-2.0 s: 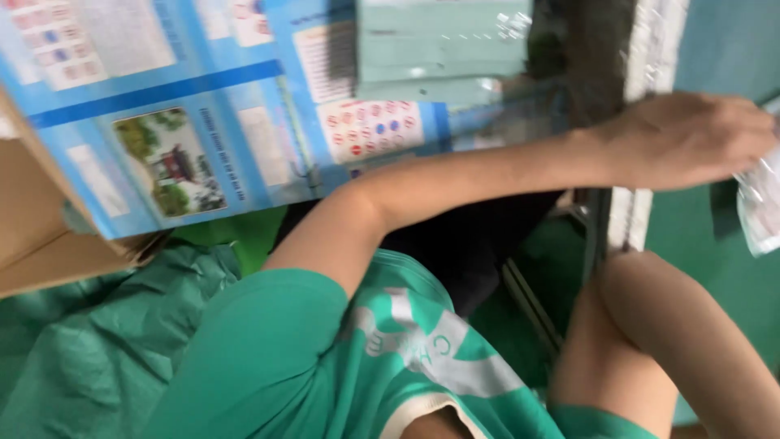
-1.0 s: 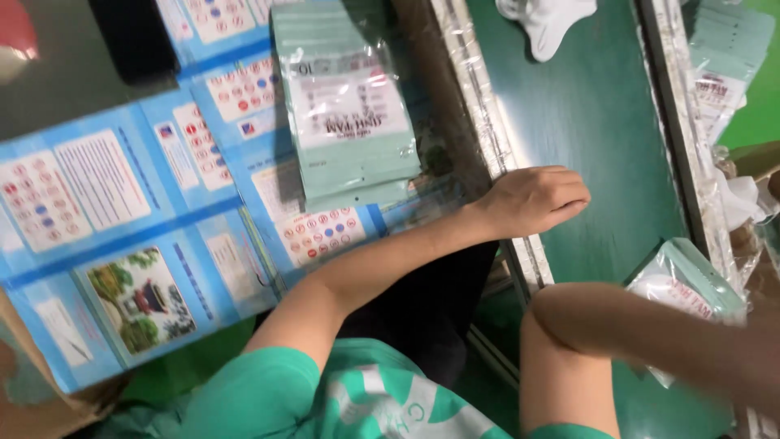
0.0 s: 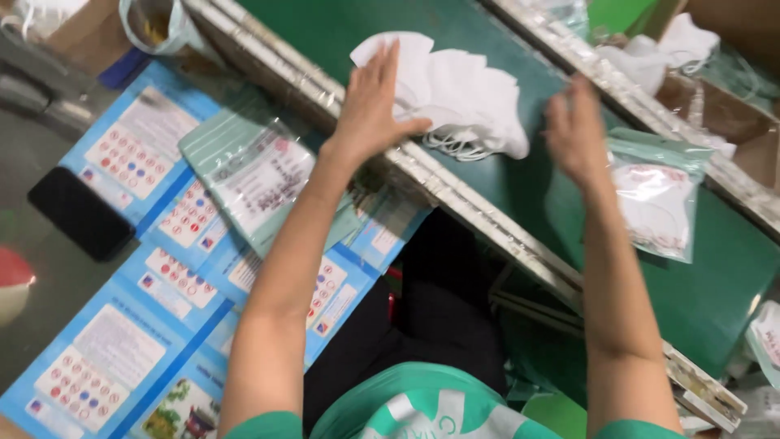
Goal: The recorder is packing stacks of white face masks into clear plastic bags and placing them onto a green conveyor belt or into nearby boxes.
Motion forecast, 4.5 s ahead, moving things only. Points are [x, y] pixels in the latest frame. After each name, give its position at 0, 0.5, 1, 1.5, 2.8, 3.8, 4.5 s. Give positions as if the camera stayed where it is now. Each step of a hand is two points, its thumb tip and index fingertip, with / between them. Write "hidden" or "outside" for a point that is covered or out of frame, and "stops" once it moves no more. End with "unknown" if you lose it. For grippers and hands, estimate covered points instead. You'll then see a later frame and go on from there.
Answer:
stack of white face masks: [445, 93] [512, 91] [514, 135] [505, 135] [328, 192] [319, 209] [328, 160]
green and clear mask bag: [268, 185] [268, 185] [268, 185] [268, 185] [267, 161] [277, 172] [326, 159]
left hand: [429, 129]/[392, 40] [478, 99]/[505, 62] [505, 173]/[488, 77] [490, 179]/[476, 80] [315, 203]/[319, 185] [291, 241]/[238, 200] [405, 259]/[401, 267]
right hand: [555, 96]/[569, 71] [588, 109]/[621, 53] [495, 162]/[555, 81] [489, 166]/[549, 82] [353, 183]/[343, 163] [366, 200]/[363, 174] [389, 203]/[379, 203]

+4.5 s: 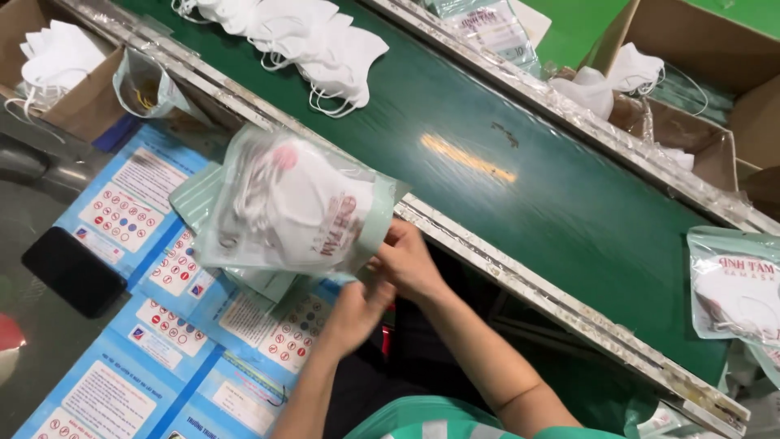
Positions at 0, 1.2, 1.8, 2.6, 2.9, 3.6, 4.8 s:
stack of white face masks: [299, 205] [369, 308] [594, 203] [626, 206] stops
green and clear mask bag: [299, 205] [372, 297] [613, 190] [713, 266] stops
stack of white face masks: [323, 51] [323, 51] [323, 51] [381, 129] [469, 155] [471, 175] [454, 159]
left hand: [389, 290]/[387, 299] [344, 290]/[339, 289] [308, 278]/[278, 248] [322, 134]/[316, 111] [448, 195]/[418, 113] [465, 210]/[451, 144] [267, 287]/[268, 276]
right hand: [363, 237]/[355, 239] [403, 252]/[405, 255] [527, 217]/[528, 167] [373, 146]/[337, 106] [463, 195]/[484, 120] [463, 201]/[519, 114] [451, 163]/[446, 149]

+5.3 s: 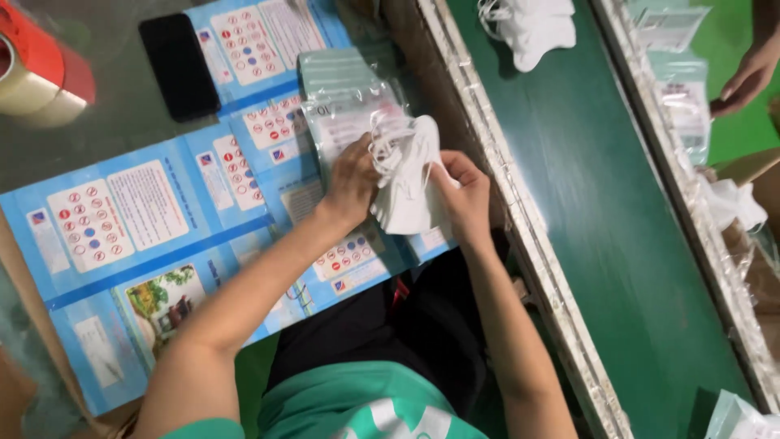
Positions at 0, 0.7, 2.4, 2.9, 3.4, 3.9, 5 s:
stack of white face masks: [407, 174] [449, 165] [647, 315] [519, 290] [755, 320] [755, 320] hidden
green and clear mask bag: [356, 140] [430, 114] [607, 295] [517, 284] [763, 305] [763, 305] hidden
stack of white face masks: [533, 27] [533, 27] [533, 27] [533, 27] [533, 27] [497, 17] [672, 208]
left hand: [378, 164]/[389, 151] [402, 193]/[367, 155] unknown
right hand: [434, 167]/[429, 160] [465, 176]/[472, 165] [562, 258]/[553, 261] [506, 285]/[512, 278] [536, 179]/[578, 106] [498, 64]/[490, 38] [599, 234]/[701, 210]

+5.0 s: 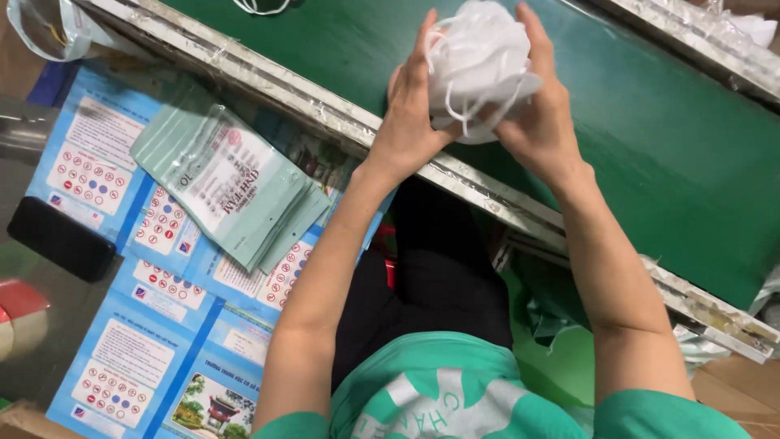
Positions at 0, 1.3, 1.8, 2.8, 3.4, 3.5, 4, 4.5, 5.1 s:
stack of white face masks: [478, 67] [491, 82] [499, 33] [304, 210] [322, 185] [310, 179] [307, 151] [337, 242] [370, 224]
green and clear mask bag: [234, 185] [234, 185] [234, 185] [232, 195] [270, 183] [270, 179] [296, 168] [320, 241] [363, 218]
left hand: [470, 123]/[432, 27] [488, 151]/[441, 30] [422, 117]/[381, 60] [233, 235]/[240, 240] [187, 295]/[148, 239] [272, 237]/[271, 217] [350, 243]/[348, 229] [278, 266]/[266, 254] [255, 266]/[257, 254]
right hand: [470, 115]/[539, 16] [457, 138]/[519, 18] [493, 71]/[501, 42] [269, 224]/[264, 207] [300, 196]/[298, 164] [287, 206]/[291, 171] [315, 204]/[308, 195] [335, 242]/[329, 229] [356, 192]/[360, 187]

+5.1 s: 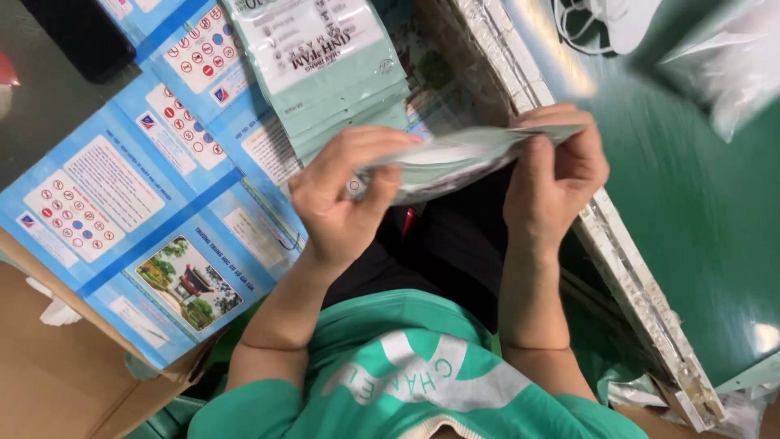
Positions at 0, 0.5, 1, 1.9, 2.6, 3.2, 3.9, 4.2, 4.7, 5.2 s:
stack of white face masks: [445, 171] [461, 191] outside [774, 205] stops
green and clear mask bag: [451, 161] [467, 180] outside [771, 199] stops
stack of white face masks: [609, 22] [609, 22] outside outside outside outside outside [507, 20] [374, 76] [393, 37]
green and clear mask bag: [319, 51] [319, 51] [319, 51] [319, 51] [319, 51] [319, 51] [318, 11] outside outside outside
left hand: [393, 153]/[397, 140] [438, 178]/[432, 175] [576, 175]/[585, 98] outside [611, 27]/outside [636, 43]/outside [357, 55]/[354, 44] [343, 46]/[347, 39] [327, 62]/[324, 59] [366, 86]/[358, 50]
right hand: [529, 130]/[528, 126] [508, 160]/[509, 161] [747, 260]/[772, 268] outside [629, 7]/outside [608, 39]/outside [693, 4]/outside [545, 15]/outside [392, 77]/[407, 66] [414, 55]/[438, 13]

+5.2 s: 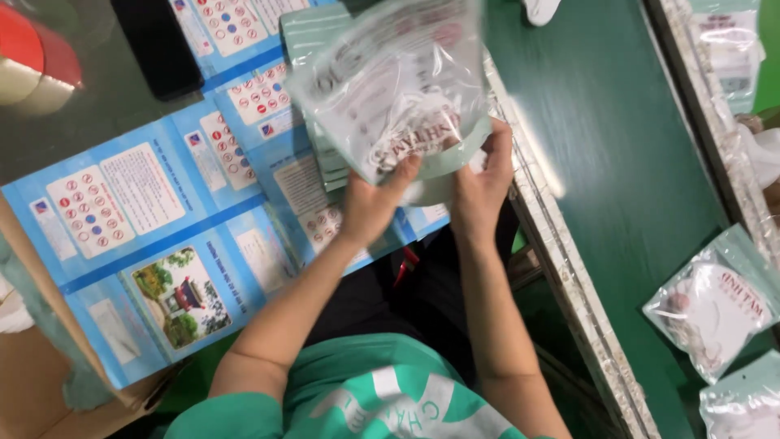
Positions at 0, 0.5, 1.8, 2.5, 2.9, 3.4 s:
stack of white face masks: [424, 132] [430, 103] [481, 224] [735, 291] [730, 257] [730, 257]
green and clear mask bag: [396, 95] [408, 102] [487, 213] [735, 284] [731, 248] [731, 248]
stack of white face masks: [540, 10] [540, 10] [540, 10] [540, 10] outside [651, 59]
left hand: [403, 162]/[400, 136] [451, 203]/[448, 203] [463, 186]/[461, 187] [552, 166]/[552, 124] [527, 147]/[526, 120] [569, 93]/[587, 32]
right hand: [443, 147]/[462, 122] [471, 160]/[462, 148] [553, 192]/[554, 195] [672, 260]/[715, 229] outside [617, 107]/[694, 42]

